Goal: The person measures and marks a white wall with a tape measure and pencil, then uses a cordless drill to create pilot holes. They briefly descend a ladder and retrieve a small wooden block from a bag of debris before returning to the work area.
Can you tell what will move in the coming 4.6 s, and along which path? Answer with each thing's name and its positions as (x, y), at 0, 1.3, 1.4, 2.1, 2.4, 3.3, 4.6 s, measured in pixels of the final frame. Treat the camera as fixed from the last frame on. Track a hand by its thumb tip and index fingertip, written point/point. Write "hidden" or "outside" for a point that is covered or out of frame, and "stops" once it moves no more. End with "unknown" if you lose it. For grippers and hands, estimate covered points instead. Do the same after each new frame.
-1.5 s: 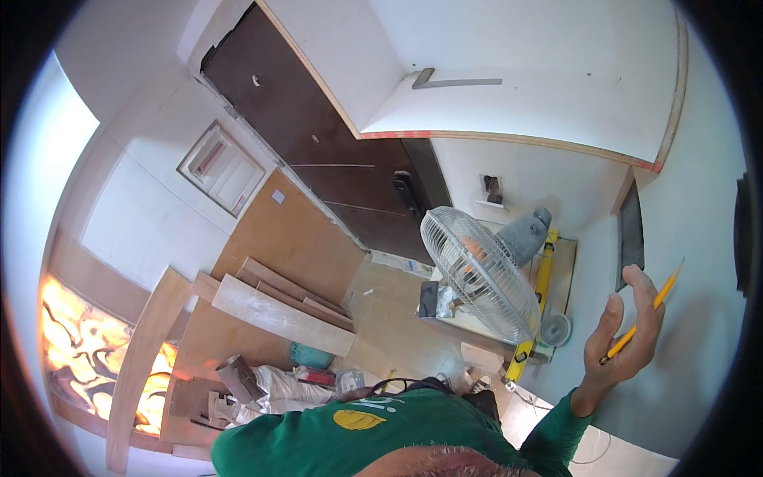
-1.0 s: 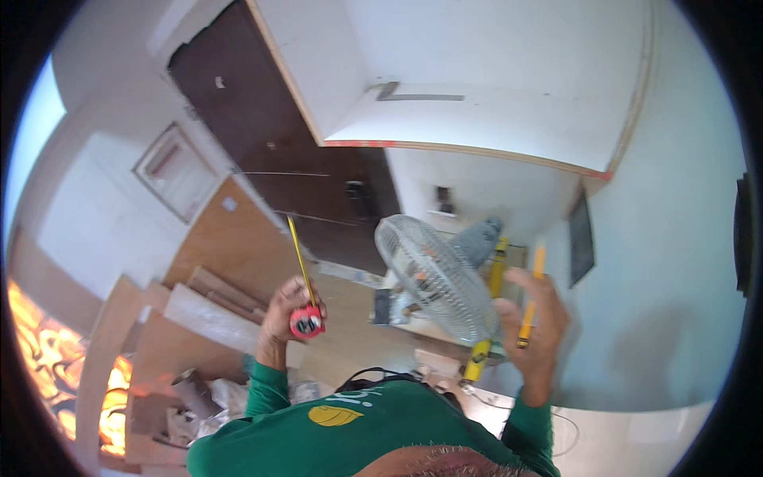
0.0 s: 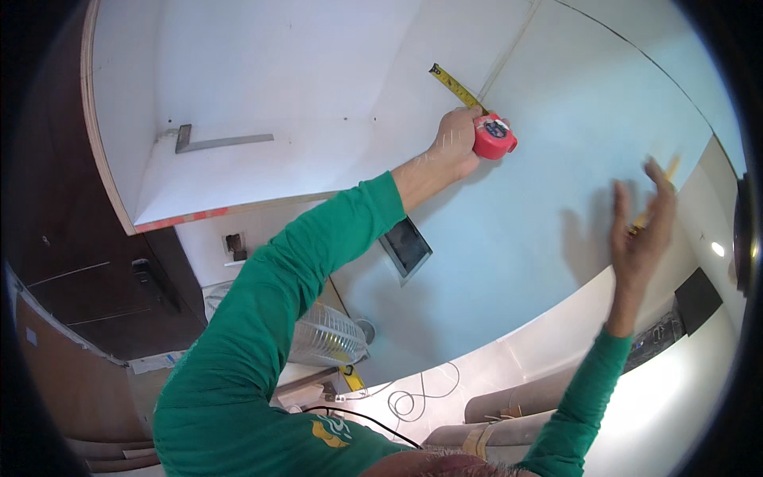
red tape measure with yellow blade: (494, 136) (544, 43) (536, 28) (593, 7) (595, 23) (592, 30) (543, 22)
yellow pencil: (656, 197) (558, 39) (547, 26) outside (617, 1) (614, 11) outside
left hand: (476, 107)/(492, 114) (527, 30)/(536, 32) (524, 23)/(529, 24) outside (519, 9)/outside (526, 27)/outside (528, 25)/outside
right hand: (622, 184)/(652, 159) (533, 37)/(544, 30) (524, 28)/(539, 22) (602, 19)/(606, 11) (604, 26)/(608, 19) (596, 29)/(604, 26) (522, 21)/(540, 11)

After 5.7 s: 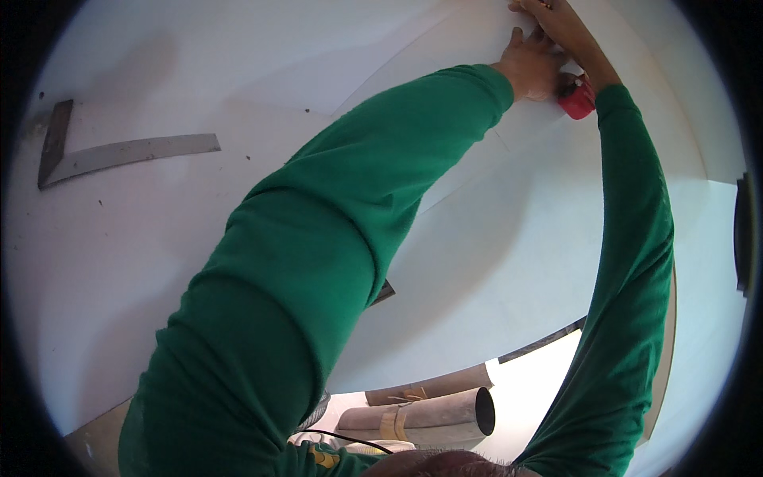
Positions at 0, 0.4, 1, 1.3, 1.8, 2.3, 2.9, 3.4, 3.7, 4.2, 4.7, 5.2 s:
red tape measure with yellow blade: (577, 99) (581, 95) (582, 100) (578, 101) (581, 98) (582, 96) (582, 98) (582, 100) (583, 100) (584, 102) (546, 99) (537, 124)
yellow pencil: (546, 4) outside (538, 10) (534, 11) (535, 7) (534, 6) (538, 9) (540, 12) (542, 13) (547, 14) (570, 68) (557, 99)
left hand: (569, 82)/(571, 52) (577, 78)/(572, 52) (560, 76)/(560, 55) (560, 79)/(560, 55) (565, 75)/(565, 49) (564, 74)/(567, 50) (567, 75)/(569, 54) (570, 79)/(571, 53) (572, 78)/(574, 57) (571, 79)/(574, 56) (545, 96)/(557, 67) (514, 112)/(522, 85)
right hand: outside/(520, 4) outside (528, 5)/(537, 6) (526, 6)/(532, 6) (526, 4)/outside (526, 3)/outside (530, 6)/(532, 2) (532, 9)/(533, 4) (532, 10)/(534, 4) (539, 9)/(537, 2) (540, 87)/(543, 72) (538, 119)/(542, 111)

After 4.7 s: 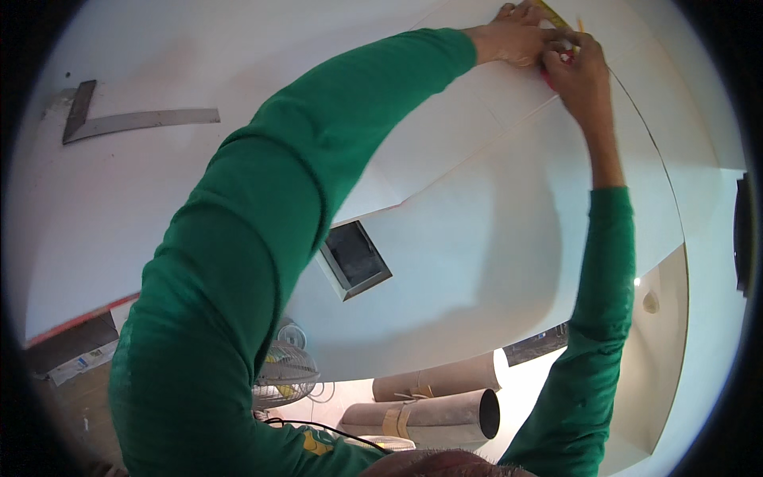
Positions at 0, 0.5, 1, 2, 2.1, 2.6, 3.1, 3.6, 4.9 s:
red tape measure with yellow blade: (560, 62) (554, 87) (510, 103) (511, 121) (510, 118) (516, 120) (505, 119) (501, 128) (502, 132)
yellow pencil: (579, 30) (569, 58) (527, 69) (542, 43) (513, 24) (483, 25) (488, 31) hidden hidden
left hand: (559, 60)/(570, 33) (530, 76)/(538, 51) (490, 99)/(493, 60) (501, 103)/(495, 65) (497, 99)/(488, 61) (501, 99)/(494, 61) (495, 97)/(493, 64) (486, 106)/(493, 80) (495, 109)/(498, 76)
right hand: (551, 47)/(554, 35) (552, 77)/(556, 72) (511, 92)/(516, 82) (520, 58)/(528, 41) (489, 44)/(501, 15) (474, 24)/(469, 24) (472, 28)/(467, 18) (460, 52)/(447, 31) (459, 52)/(450, 31)

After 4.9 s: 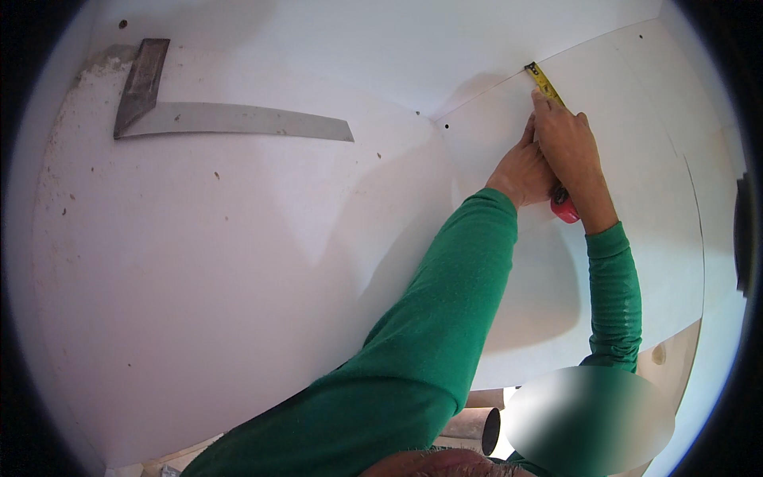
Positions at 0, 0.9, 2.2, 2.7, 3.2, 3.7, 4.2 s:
red tape measure with yellow blade: (564, 205) hidden (566, 197) (568, 187) (605, 256) (599, 243) (671, 230)
yellow pencil: hidden hidden (633, 182) (610, 177) (642, 249) (646, 237) (699, 225)
right hand: (545, 119)/(541, 94) (544, 117)/(542, 96) (594, 175)/(615, 163) (569, 190)/(591, 179) (612, 253)/(620, 242) (619, 248)/(621, 234) (691, 231)/(682, 216)

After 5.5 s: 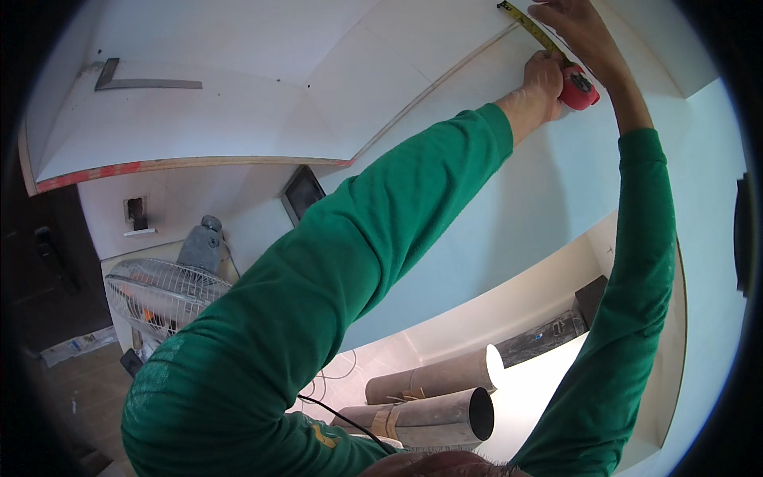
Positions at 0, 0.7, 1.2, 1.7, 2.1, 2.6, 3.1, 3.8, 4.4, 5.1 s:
red tape measure with yellow blade: (577, 88) hidden hidden hidden (511, 13) (506, 10) (504, 10) (496, 5) (496, 6) (502, 10)
yellow pencil: hidden (611, 63) (617, 77) (555, 33) (548, 27) (548, 10) (548, 5) (548, 11) (548, 13) (555, 16)
left hand: (558, 55)/(566, 53) (470, 2)/(466, 2) outside outside outside outside outside outside outside outside
right hand: outside (588, 42)/(594, 49) (585, 71)/(598, 68) (532, 20)/(544, 14) (530, 18)/(535, 14) (530, 8)/(535, 2) outside (528, 4)/(529, 8) (526, 5)/(529, 10) (538, 6)/(537, 9)

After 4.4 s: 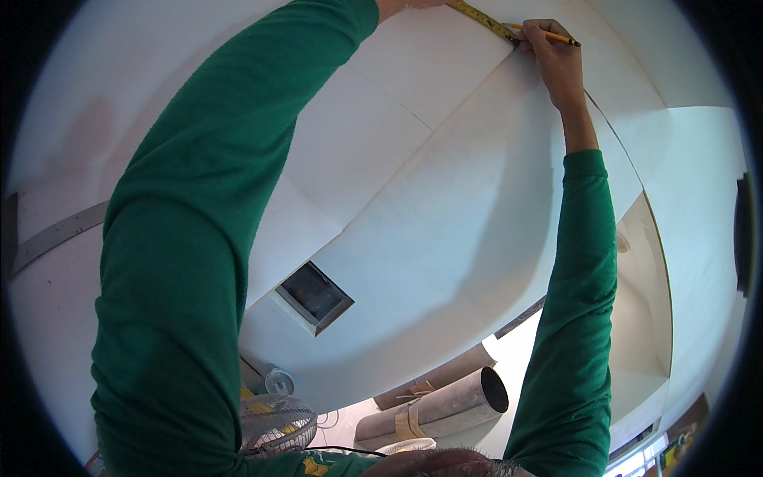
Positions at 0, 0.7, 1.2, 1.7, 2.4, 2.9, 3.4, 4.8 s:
red tape measure with yellow blade: (482, 19) (490, 25) (374, 78) (389, 86) (381, 103) (388, 99) stops
yellow pencil: (548, 35) (557, 40) (602, 106) (575, 105) (552, 109) (493, 147) (454, 153) (464, 127)
left hand: outside outside (362, 74)/(361, 70) (366, 72)/(364, 63) (355, 85)/(354, 77) (363, 80)/(364, 72) (364, 86)/(359, 73) (371, 89)/(356, 67)
right hand: (526, 25)/(523, 28) (541, 29)/(534, 28) (585, 69)/(574, 68) (560, 77)/(551, 78) (536, 91)/(525, 86) (473, 132)/(466, 119) (434, 131)/(447, 127) (434, 115)/(432, 114)

